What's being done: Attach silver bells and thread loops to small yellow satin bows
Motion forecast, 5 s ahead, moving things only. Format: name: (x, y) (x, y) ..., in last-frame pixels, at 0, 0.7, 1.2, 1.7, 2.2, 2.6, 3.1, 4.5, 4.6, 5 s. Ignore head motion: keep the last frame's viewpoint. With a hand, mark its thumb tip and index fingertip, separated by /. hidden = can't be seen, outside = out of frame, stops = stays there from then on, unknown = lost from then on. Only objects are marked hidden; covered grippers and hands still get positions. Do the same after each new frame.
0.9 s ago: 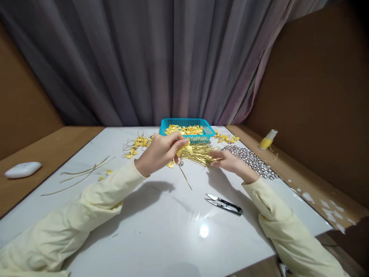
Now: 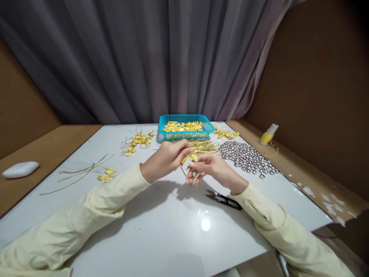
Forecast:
yellow satin bow with silver bell and thread: (190, 158) (190, 157) (189, 156) (187, 151) (189, 158) (191, 155) (192, 154) (187, 145) stops
left hand: (192, 150)/(191, 156) (192, 148)/(191, 154) (191, 147)/(190, 151) (189, 143)/(186, 148) (191, 147)/(190, 152) (194, 147)/(192, 153) (196, 150)/(195, 154) (190, 140)/(188, 144) stops
right hand: (192, 165)/(189, 171) (191, 172)/(185, 167) (190, 168)/(185, 171) (193, 164)/(189, 173) (189, 166)/(185, 166) (189, 168)/(187, 169) (190, 167)/(189, 168) (195, 164)/(199, 174) (196, 165)/(199, 175) (195, 170)/(190, 163)

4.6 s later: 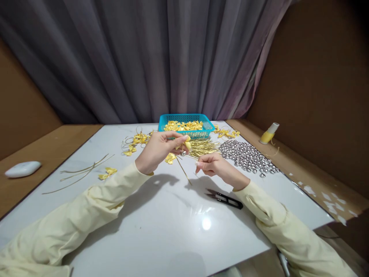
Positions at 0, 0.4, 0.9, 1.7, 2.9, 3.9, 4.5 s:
yellow satin bow with silver bell and thread: (187, 144) (187, 143) (190, 145) (188, 144) (187, 143) (172, 183) (173, 181)
left hand: (189, 137)/(188, 143) (189, 138)/(187, 144) (192, 140)/(190, 147) (191, 137)/(191, 143) (190, 136)/(191, 142) (177, 177)/(178, 181) (175, 177)/(178, 178)
right hand: (195, 164)/(199, 174) (194, 168)/(190, 162) (191, 161)/(192, 164) (197, 158)/(198, 167) (198, 157)/(197, 158) (188, 185)/(197, 196) (185, 179)/(188, 190)

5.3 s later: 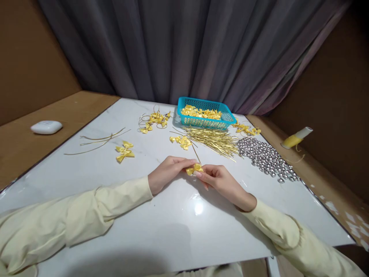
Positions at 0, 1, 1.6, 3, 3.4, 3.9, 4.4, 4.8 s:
left hand: (198, 161)/(200, 172) (197, 167)/(189, 180) (197, 168)/(186, 180) (199, 168)/(196, 175) (200, 168)/(195, 175) (201, 170)/(196, 178) (200, 167)/(198, 174) (202, 170)/(197, 179)
right hand: (195, 173)/(203, 184) (197, 180)/(208, 189) (198, 184)/(207, 191) (198, 177)/(204, 183) (200, 176)/(202, 181) (201, 182)/(209, 189) (203, 176)/(206, 182) (201, 181)/(204, 184)

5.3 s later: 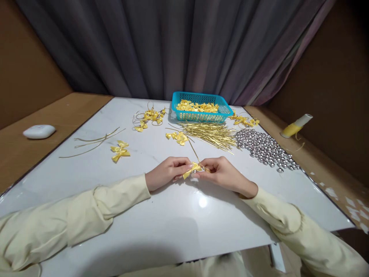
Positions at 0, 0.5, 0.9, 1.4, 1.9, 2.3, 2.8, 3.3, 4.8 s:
yellow satin bow with silver bell and thread: (193, 170) (193, 171) (193, 171) (193, 170) (192, 171) (193, 171) (193, 168) (197, 161) (193, 160)
left hand: (194, 166)/(190, 176) (195, 168)/(189, 179) (195, 167)/(184, 179) (195, 164)/(189, 176) (194, 166)/(187, 178) (196, 167)/(190, 177) (197, 168)/(192, 174) (188, 153)/(180, 163) (194, 162)/(202, 162)
right hand: (195, 176)/(197, 176) (194, 180)/(197, 179) (194, 180)/(203, 185) (195, 175)/(200, 185) (193, 178)/(196, 182) (195, 176)/(197, 178) (195, 176)/(198, 176) (199, 166)/(201, 167) (202, 165)/(196, 159)

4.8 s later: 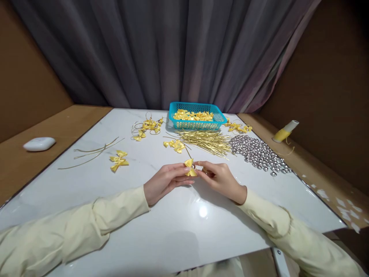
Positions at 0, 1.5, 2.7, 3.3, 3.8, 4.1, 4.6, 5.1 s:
yellow satin bow with silver bell and thread: (191, 168) (172, 150) (185, 158) stops
gold twist tie: hidden hidden hidden (188, 131) (196, 125) (204, 114) (188, 125) (181, 134)
left hand: (191, 169)/(198, 169) (176, 149)/(174, 157) (188, 157)/(185, 167) (181, 156)/(184, 157) (183, 147)/(188, 145) (185, 140)/(190, 139) (189, 129)/(192, 136) (183, 129)/(183, 138)
right hand: (199, 172)/(194, 166) (227, 144)/(227, 151) (205, 189)/(206, 193) (196, 135)/(194, 136) (203, 125)/(199, 127) (207, 116)/(206, 115) (190, 108)/(190, 110) (191, 125)/(184, 127)

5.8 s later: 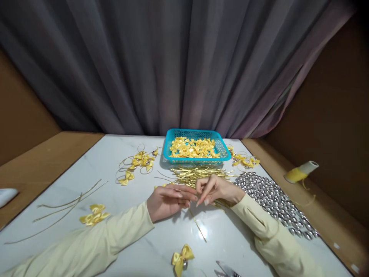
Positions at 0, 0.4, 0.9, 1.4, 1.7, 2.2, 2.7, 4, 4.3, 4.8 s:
gold twist tie: (195, 197) (196, 191) (192, 191) (194, 190) (194, 190) (197, 205) (199, 212) stops
left hand: (179, 195)/(192, 193) (183, 185)/(192, 185) (187, 189)/(190, 188) (188, 189)/(190, 187) (189, 189)/(188, 191) (193, 206)/(192, 212) (196, 211)/(194, 214) (196, 213)/(198, 218) stops
right hand: (206, 206)/(198, 199) (208, 195)/(202, 194) (200, 189)/(200, 190) (201, 186)/(200, 189) (202, 188)/(200, 190) (206, 205)/(202, 206) (207, 214)/(205, 216) (207, 218)/(203, 219) (205, 218)/(203, 221) (205, 216)/(204, 219)

